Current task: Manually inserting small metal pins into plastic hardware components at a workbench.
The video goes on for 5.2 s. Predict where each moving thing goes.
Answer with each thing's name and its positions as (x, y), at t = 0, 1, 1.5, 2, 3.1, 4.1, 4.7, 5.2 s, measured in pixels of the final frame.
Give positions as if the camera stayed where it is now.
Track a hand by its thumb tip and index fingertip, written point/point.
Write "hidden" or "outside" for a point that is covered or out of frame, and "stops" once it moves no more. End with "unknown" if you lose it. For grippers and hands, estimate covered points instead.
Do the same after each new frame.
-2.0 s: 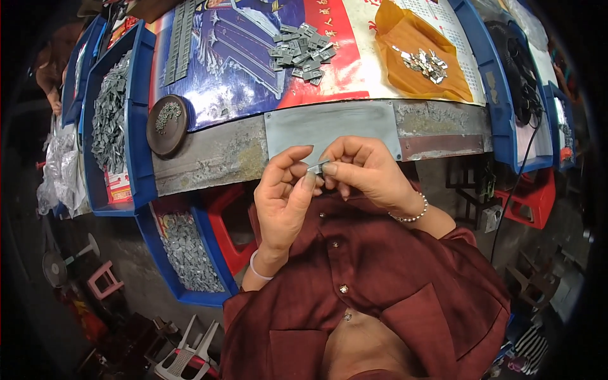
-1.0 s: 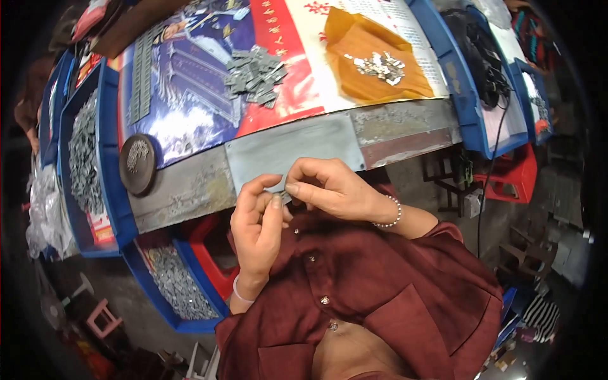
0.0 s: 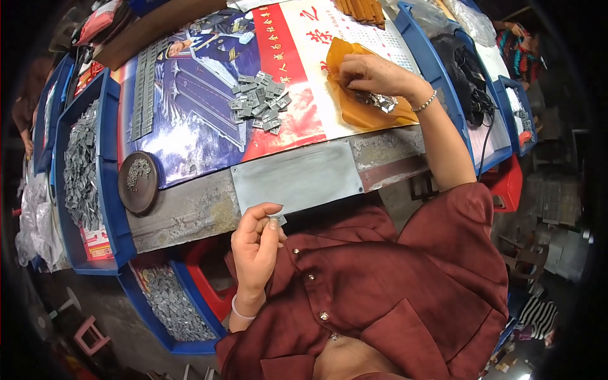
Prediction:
small grey plastic housing: (279, 219) (297, 221) (305, 206) (298, 210) (293, 212) stops
small shiny metal pin: hidden hidden (303, 186) (294, 197) (296, 206) hidden hidden hidden
left hand: (272, 221)/(277, 207) (290, 221)/(297, 211) (300, 204)/(299, 192) (291, 206)/(293, 205) (287, 216)/(277, 193) (293, 219)/(280, 192) stops
right hand: (353, 85)/(348, 81) (357, 89)/(354, 82) (308, 184)/(307, 169) (303, 185)/(300, 175) (303, 207)/(308, 204) (297, 205)/(298, 198) (305, 210)/(302, 203) (301, 212)/(297, 201)

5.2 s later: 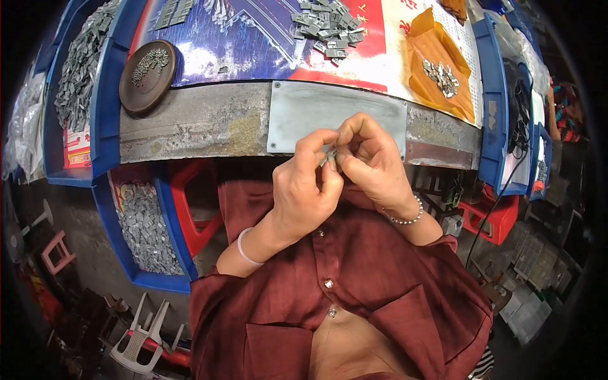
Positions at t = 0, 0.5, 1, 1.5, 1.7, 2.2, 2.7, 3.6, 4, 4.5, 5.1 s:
small grey plastic housing: (329, 158) (329, 158) (326, 161) (321, 158) (319, 159) (274, 147) outside outside outside outside hidden
left hand: (327, 161)/(327, 133) (324, 166)/(321, 133) (323, 164)/(321, 138) (314, 162)/(308, 128) (310, 164)/(305, 127) (273, 157)/(258, 110) (228, 193)/(227, 181) (246, 248)/(247, 248) (242, 240)/(241, 240) (236, 235)/(234, 235) (232, 239)/(229, 240)
right hand: (341, 158)/(340, 144) (338, 158)/(339, 146) (336, 161)/(336, 143) (336, 162)/(331, 141) (330, 167)/(326, 147) (300, 152)/(286, 133) outside outside outside outside (277, 172)/(261, 160)

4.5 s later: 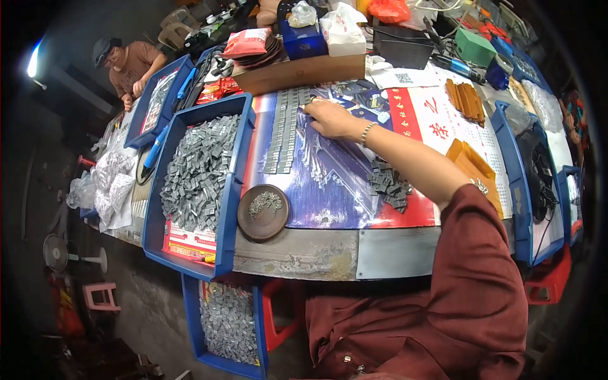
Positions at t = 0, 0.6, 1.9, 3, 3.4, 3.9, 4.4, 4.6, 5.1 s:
small grey plastic housing: hidden hidden hidden (395, 249) (399, 264) (402, 272) (395, 272) (394, 274) (389, 279)
left hand: (310, 339)/(308, 339) (306, 341)/(302, 342) (367, 166)/(366, 157) (387, 241)/(385, 236) (391, 258)/(388, 255) (396, 265)/(398, 259) (390, 268)/(395, 261) (388, 271)/(393, 264) (384, 275)/(390, 269)
right hand: (315, 122)/(311, 117) (363, 291)/(353, 284) (425, 257)/(430, 253) (416, 266)/(415, 254) (402, 272)/(399, 266) (405, 272)/(402, 276) (473, 209)/(473, 207) (469, 190)/(470, 186) (460, 183)/(462, 181)

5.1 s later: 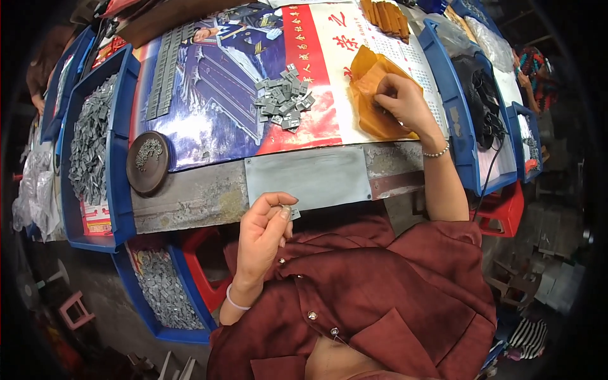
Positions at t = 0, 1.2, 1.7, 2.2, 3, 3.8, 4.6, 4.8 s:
small grey plastic housing: (293, 214) (325, 212) (316, 210) (315, 206) (311, 217) (305, 215) (285, 215) (262, 163)
left hand: (285, 210)/(293, 201) (315, 198)/(323, 203) (311, 202)/(315, 202) (307, 206)/(308, 193) (307, 217)/(300, 202) (306, 221)/(299, 196) (282, 218)/(273, 185) (238, 206)/(223, 178)
right hand: (379, 98)/(381, 97) (337, 206)/(326, 194) (330, 190)/(324, 187) (326, 203)/(330, 200) (311, 206)/(317, 194) (315, 214)/(317, 201) (303, 215)/(289, 205) (276, 164)/(265, 151)

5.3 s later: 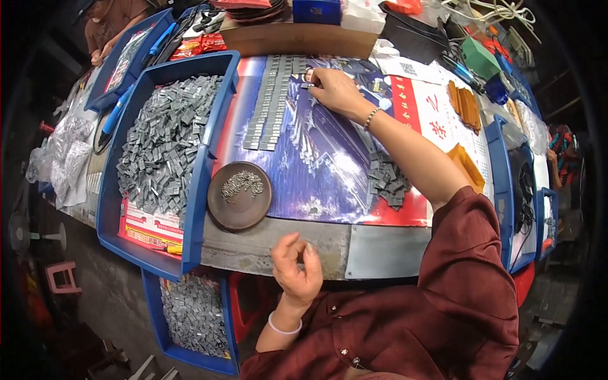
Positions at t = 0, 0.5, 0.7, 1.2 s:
small grey plastic housing: (307, 85) (296, 78) (300, 77) hidden
left hand: (310, 247)/(293, 233) (313, 248)/(299, 236) (312, 244)/(299, 232) (307, 232)/(302, 220)
right hand: (314, 88)/(317, 84) (305, 77)/(308, 73) (313, 80)/(315, 76) (385, 159)/(385, 152)

